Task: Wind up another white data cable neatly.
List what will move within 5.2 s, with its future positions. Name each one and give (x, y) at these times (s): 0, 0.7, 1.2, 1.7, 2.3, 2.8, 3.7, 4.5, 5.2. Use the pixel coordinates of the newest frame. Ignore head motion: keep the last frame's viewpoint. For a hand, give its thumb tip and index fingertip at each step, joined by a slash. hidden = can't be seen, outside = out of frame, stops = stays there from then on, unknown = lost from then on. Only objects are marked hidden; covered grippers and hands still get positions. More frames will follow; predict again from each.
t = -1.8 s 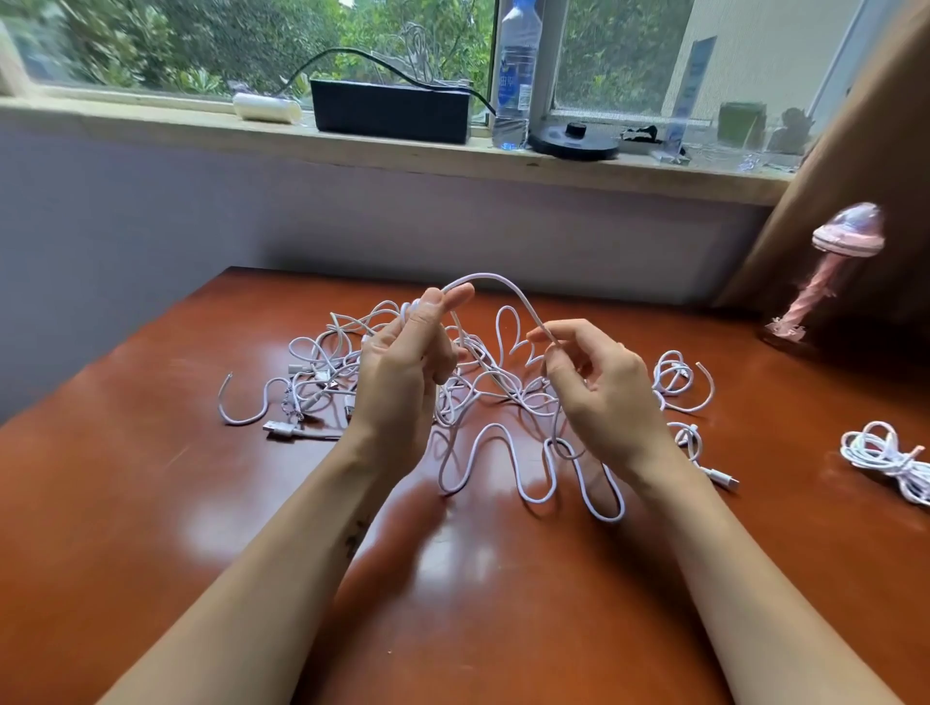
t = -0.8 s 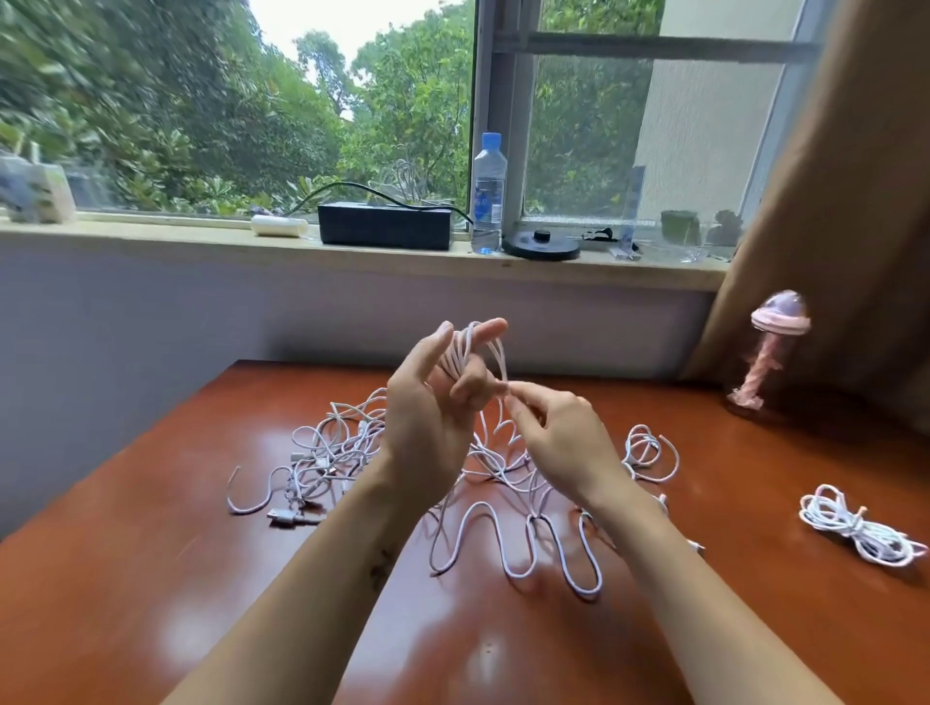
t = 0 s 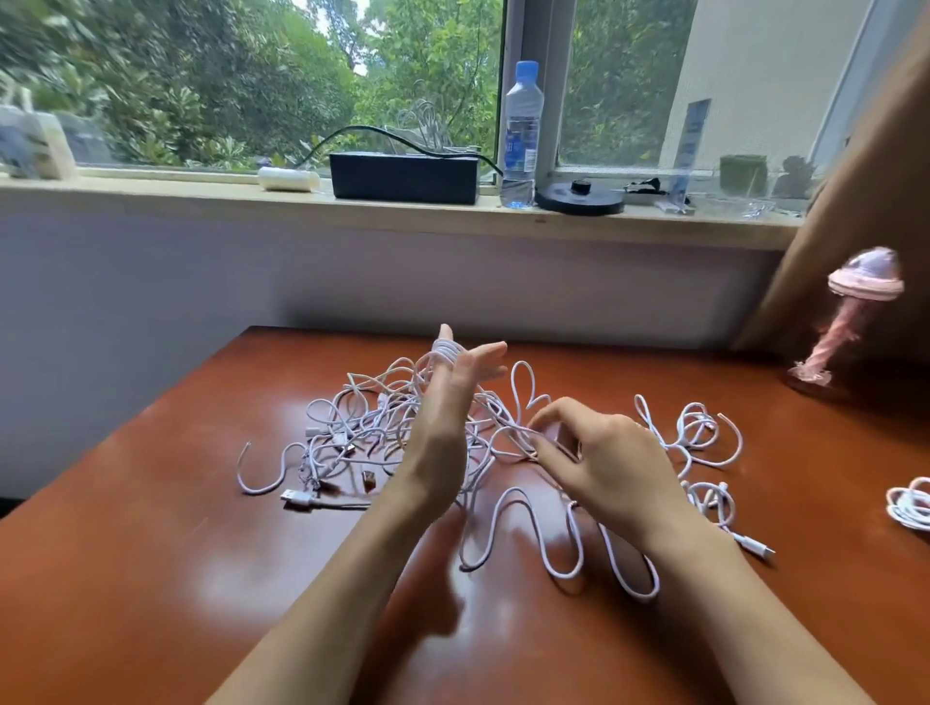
white data cable: (448, 353) (508, 393) (493, 397) (539, 438) (482, 380) (454, 357) (527, 415) (497, 382) (500, 381)
left hand: (476, 353)/(498, 333) (529, 409)/(506, 437) (532, 407)/(484, 437) (578, 446)/(539, 491) (466, 349)/(507, 335) (488, 380)/(464, 324) (550, 425)/(555, 452) (484, 358)/(532, 340) (518, 442)/(538, 383)
right hand: (529, 439)/(537, 431) (569, 402)/(586, 388) (584, 398)/(574, 379) (577, 395)/(571, 384) (511, 455)/(516, 469) (508, 460)/(515, 507) (581, 387)/(580, 385) (535, 463)/(509, 426) (513, 478)/(519, 472)

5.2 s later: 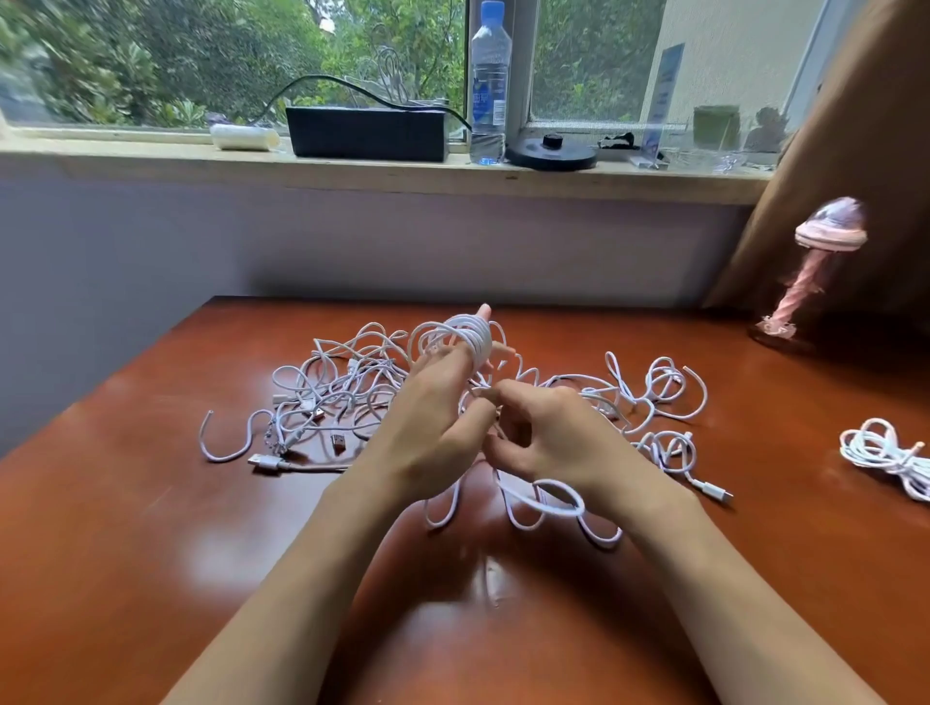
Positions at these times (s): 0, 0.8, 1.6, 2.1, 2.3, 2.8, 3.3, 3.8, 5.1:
white data cable: (465, 337) (467, 349) (459, 348) (474, 354) (484, 363) (494, 387) (497, 388) (512, 370) (499, 369)
left hand: (484, 397)/(504, 338) (478, 396)/(473, 379) (470, 376)/(458, 380) (489, 369)/(476, 386) (506, 376)/(473, 402) (501, 409)/(485, 417) (494, 401)/(478, 432) (515, 385)/(516, 396) (494, 364)/(510, 350)
right hand: (480, 433)/(485, 426) (528, 423)/(532, 428) (530, 404)/(516, 412) (552, 342)/(545, 340) (556, 341)/(547, 340) (518, 410)/(501, 348) (514, 411)/(503, 378) (526, 383)/(509, 377) (523, 359)/(510, 360)

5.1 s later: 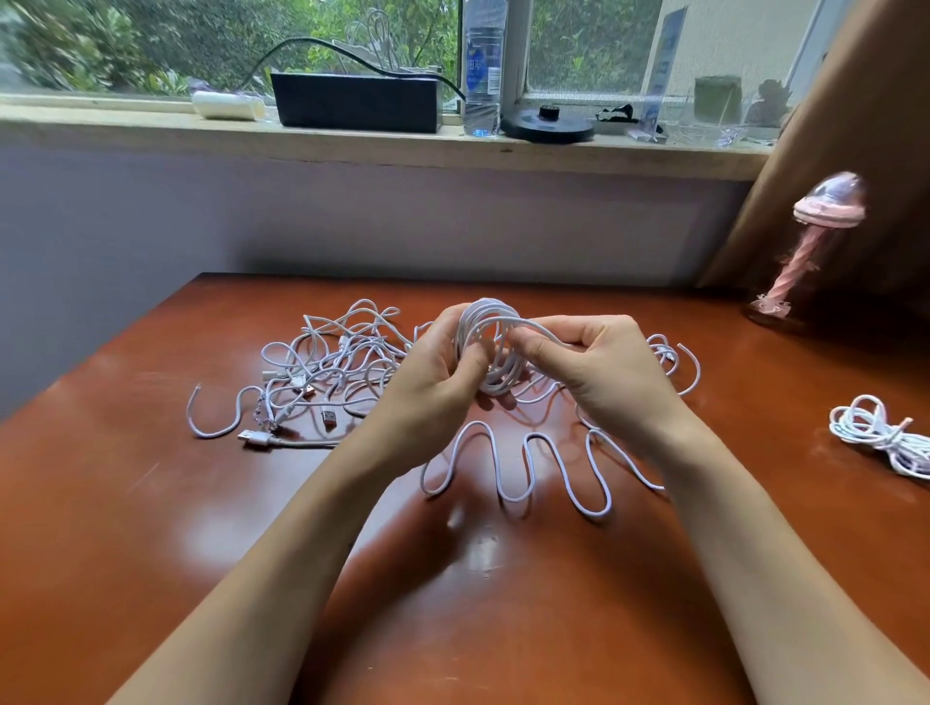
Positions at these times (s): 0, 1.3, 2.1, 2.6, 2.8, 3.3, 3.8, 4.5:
white data cable: (491, 343) (530, 394) (490, 336) (461, 332) (456, 337) (483, 358) (499, 366) (496, 347)
left hand: (486, 339)/(502, 324) (521, 383)/(518, 399) (475, 332)/(475, 334) (434, 334)/(438, 335) (426, 340)/(430, 337) (435, 373)/(455, 347) (482, 374)/(485, 369) (506, 349)/(487, 340)
right hand: (515, 333)/(502, 334) (548, 315)/(549, 324) (519, 336)/(520, 355) (494, 367)/(492, 360) (491, 370)/(499, 369) (490, 390)/(515, 379) (503, 386)/(522, 383) (507, 364)/(533, 369)

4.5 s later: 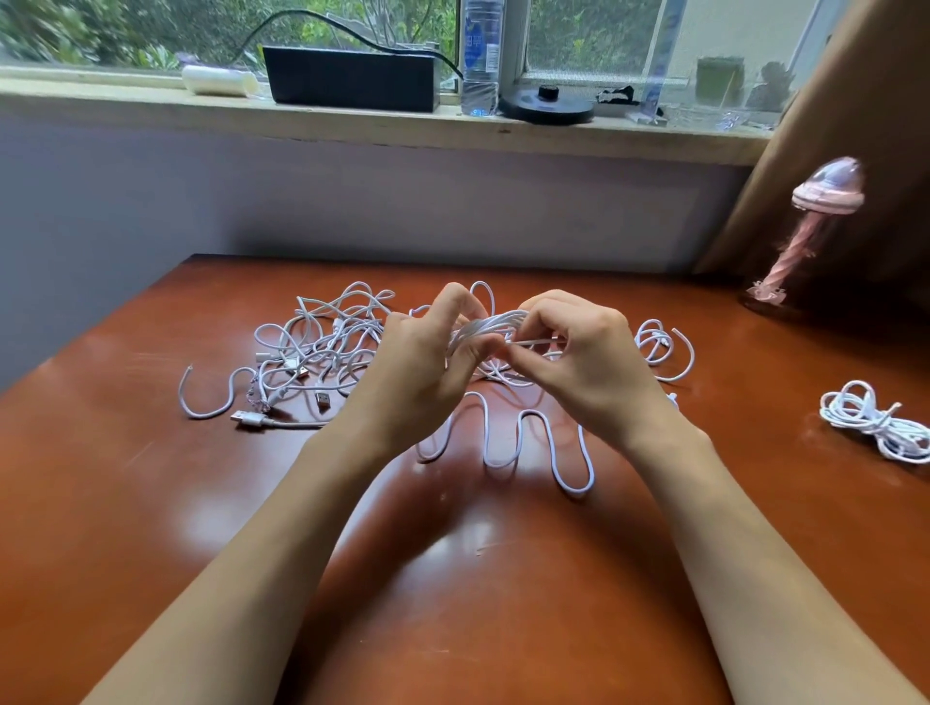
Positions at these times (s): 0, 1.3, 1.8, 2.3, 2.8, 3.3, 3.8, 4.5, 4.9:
white data cable: (490, 329) (512, 379) (536, 374) (521, 331) (484, 299) (460, 296) (470, 327) (508, 374) (516, 373)
left hand: (500, 330)/(481, 321) (471, 361)/(497, 373) (491, 364)/(511, 372) (479, 337)/(498, 344) (457, 299)/(473, 316) (433, 292)/(439, 295) (418, 336)/(446, 319) (468, 361)/(497, 358) (477, 359)/(509, 354)
right hand: (501, 346)/(527, 351) (510, 359)/(513, 345) (524, 334)/(516, 333) (527, 327)/(512, 338) (497, 340)/(487, 344) (474, 361)/(476, 372) (489, 361)/(484, 361) (502, 347)/(507, 342) (523, 342)/(520, 322)

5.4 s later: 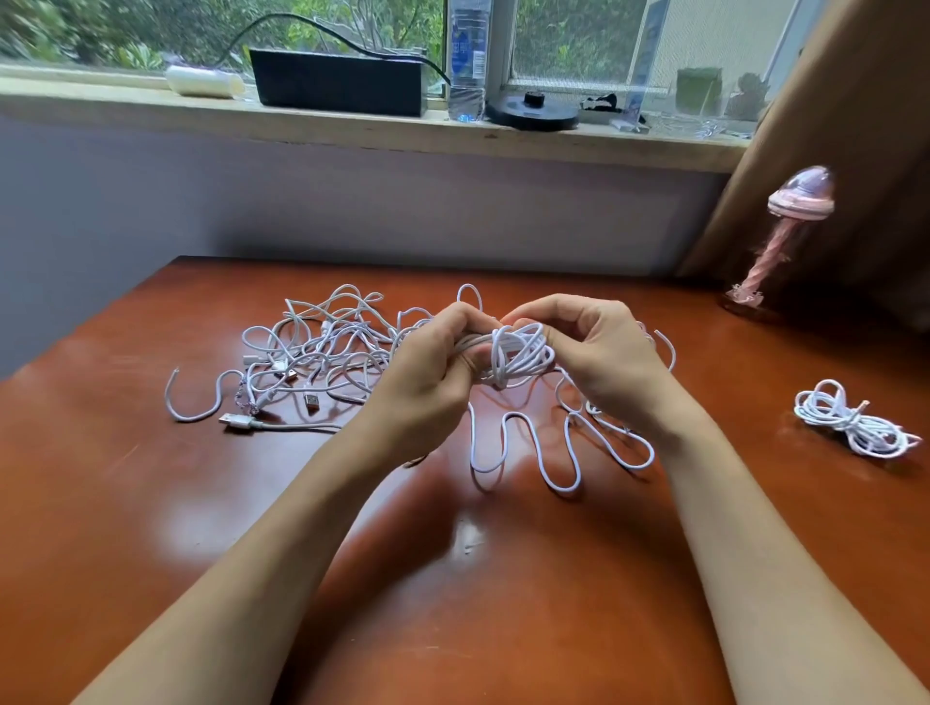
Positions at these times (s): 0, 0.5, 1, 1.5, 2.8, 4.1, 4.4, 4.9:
white data cable: (509, 355) (500, 336) (474, 319) (459, 309) (460, 310) (440, 294) (443, 295) (447, 295)
left hand: (485, 348)/(498, 341) (469, 335)/(487, 319) (451, 323)/(463, 319) (440, 311)/(450, 320) (452, 322)/(457, 321) (440, 330)/(464, 319) (444, 327)/(470, 312) (449, 320)/(466, 309)
right hand: (519, 331)/(508, 325) (498, 333)/(490, 338) (487, 336)/(498, 330) (475, 345)/(469, 336) (464, 346)/(476, 327) (470, 326)/(464, 313) (466, 329)/(462, 315) (462, 323)/(479, 308)

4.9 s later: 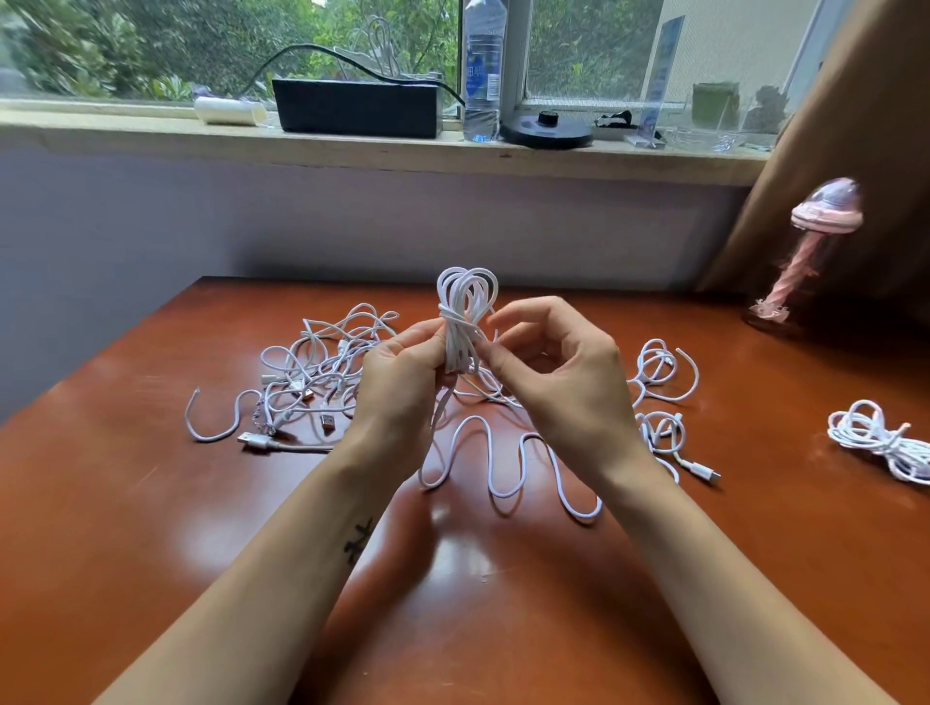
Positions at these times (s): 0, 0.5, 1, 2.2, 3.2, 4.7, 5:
white data cable: (464, 317) (477, 323) (490, 334) (474, 322) (492, 336) (639, 376) (793, 415)
left hand: (466, 341)/(482, 330) (474, 338)/(487, 332) (490, 343)/(503, 341) (476, 334)/(487, 331) (471, 339)/(475, 328) (611, 379)/(632, 359) (758, 429)/(785, 399)
right hand: (478, 345)/(496, 330) (481, 354)/(485, 315) (492, 361)/(468, 327) (493, 337)/(484, 326) (538, 321)/(526, 322) (650, 404)/(658, 358) (798, 447)/(818, 403)

